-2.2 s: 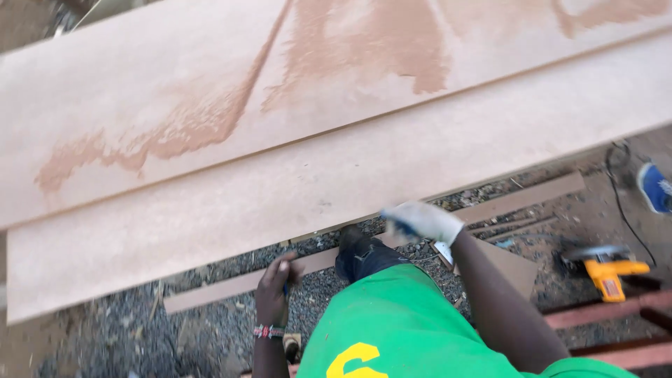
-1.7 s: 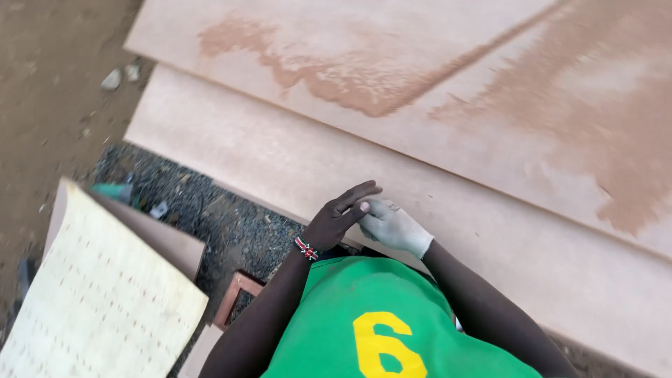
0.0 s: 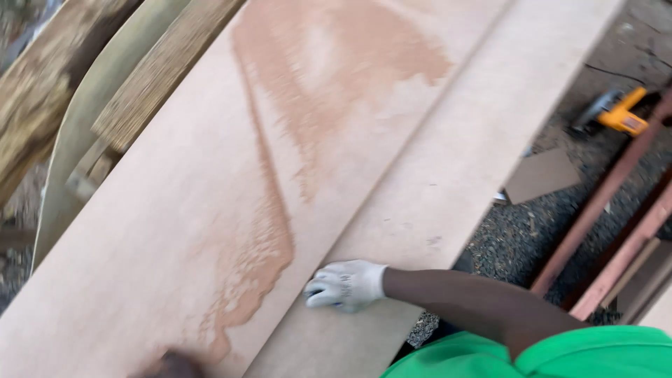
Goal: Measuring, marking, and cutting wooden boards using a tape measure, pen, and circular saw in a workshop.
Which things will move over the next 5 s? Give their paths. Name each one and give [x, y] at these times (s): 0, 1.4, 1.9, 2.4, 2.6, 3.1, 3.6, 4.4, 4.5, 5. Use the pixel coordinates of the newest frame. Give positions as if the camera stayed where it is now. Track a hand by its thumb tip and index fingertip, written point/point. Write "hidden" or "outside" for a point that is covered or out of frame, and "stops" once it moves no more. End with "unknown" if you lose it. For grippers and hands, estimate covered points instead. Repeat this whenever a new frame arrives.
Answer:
blue pen: [314, 291] outside outside hidden hidden hidden hidden outside outside outside
left hand: [177, 336]/[142, 356] outside outside outside outside outside outside outside outside outside
right hand: [329, 300]/[313, 305] outside outside outside outside outside outside outside outside outside

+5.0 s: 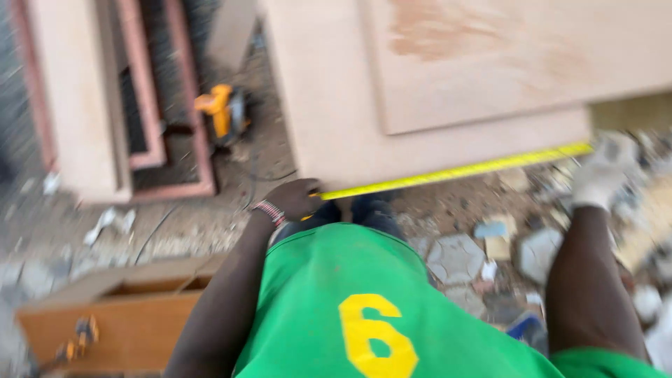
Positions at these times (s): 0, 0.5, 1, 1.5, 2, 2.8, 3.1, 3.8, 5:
yellow and black tape measure: [310, 208] [311, 203] [291, 209] [288, 203] [286, 204] [285, 209] [284, 210] [284, 214] [287, 216]
blue pen: [437, 208] [442, 213] [446, 218] [393, 228] [391, 230] [406, 220] [402, 194] [408, 189] [382, 193]
left hand: [325, 201]/[321, 199] [323, 191]/[312, 193] [313, 198]/[305, 201] [316, 191]/[305, 201] [315, 190]/[301, 202] [316, 193]/[306, 205] stops
right hand: [607, 140]/[604, 134] [575, 146]/[580, 140] [453, 200]/[444, 193] [389, 221]/[397, 189] [385, 228]/[395, 197] [415, 197]/[401, 203] [402, 193]/[400, 189] [392, 182]/[388, 177] [372, 192]/[371, 192]

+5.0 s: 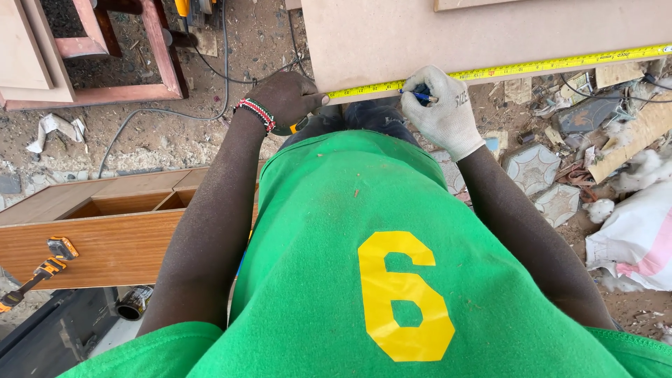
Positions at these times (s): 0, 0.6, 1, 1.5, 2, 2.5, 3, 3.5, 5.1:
yellow and black tape measure: [293, 125] [293, 126] [293, 125] [293, 125] [292, 125] [290, 125] [292, 124] [282, 122] outside
blue pen: [422, 97] [421, 96] [420, 95] [420, 94] [420, 94] [418, 96] [421, 94] [449, 121] hidden
left hand: [324, 100]/[310, 114] [327, 100]/[313, 113] [326, 99]/[313, 113] [326, 98]/[313, 114] [328, 94]/[315, 113] [327, 96]/[315, 112] [329, 99]/[316, 117] [330, 113]/[314, 121] [195, 31]/[197, 33]
right hand: [409, 94]/[409, 94] [409, 95]/[407, 94] [408, 95]/[408, 95] [409, 95]/[407, 93] [402, 94]/[405, 89] [401, 97]/[404, 92] [404, 95]/[407, 90] [428, 124]/[430, 117] outside

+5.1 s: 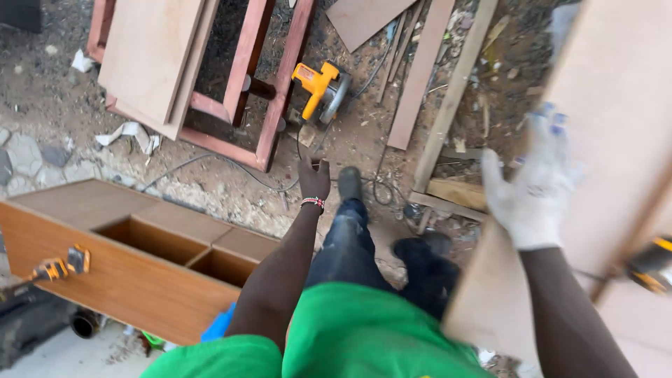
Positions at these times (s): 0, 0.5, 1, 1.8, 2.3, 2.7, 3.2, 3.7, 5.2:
orange circular saw: [320, 90] [322, 71] [333, 122] [391, 297] outside outside outside outside outside
left hand: [324, 159]/[323, 158] [329, 87]/[326, 91] [332, 127]/[331, 148] [400, 292]/[395, 281] outside outside outside outside outside

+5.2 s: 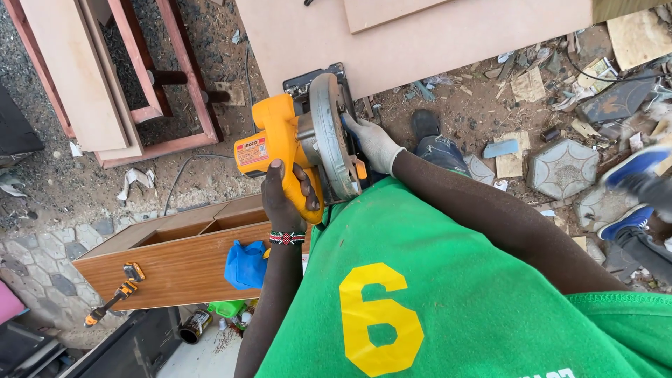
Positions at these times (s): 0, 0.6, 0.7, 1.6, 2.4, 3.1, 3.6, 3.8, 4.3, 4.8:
blue pen: hidden hidden hidden hidden hidden hidden hidden [327, 176] [297, 144] [186, 135]
orange circular saw: [304, 142] [303, 142] [303, 141] [301, 143] [299, 143] [289, 161] [225, 221] [218, 228] [241, 203] [187, 141]
left hand: [277, 164]/[304, 177] [276, 164]/[305, 177] [276, 164]/[305, 177] [275, 163]/[306, 176] [275, 162]/[306, 176] [283, 175]/[307, 186] [175, 263]/[199, 249] [180, 272]/[198, 257] [206, 236]/[226, 231] [174, 148]/[175, 151]
right hand: [346, 109]/[351, 118] [362, 123]/[360, 121] [375, 123]/[366, 113] [354, 104]/[365, 113] [353, 91]/[362, 100] [390, 159]/[382, 156] [327, 188]/[313, 187] [330, 186]/[320, 190] [292, 161]/[282, 160] [178, 147]/[182, 146]

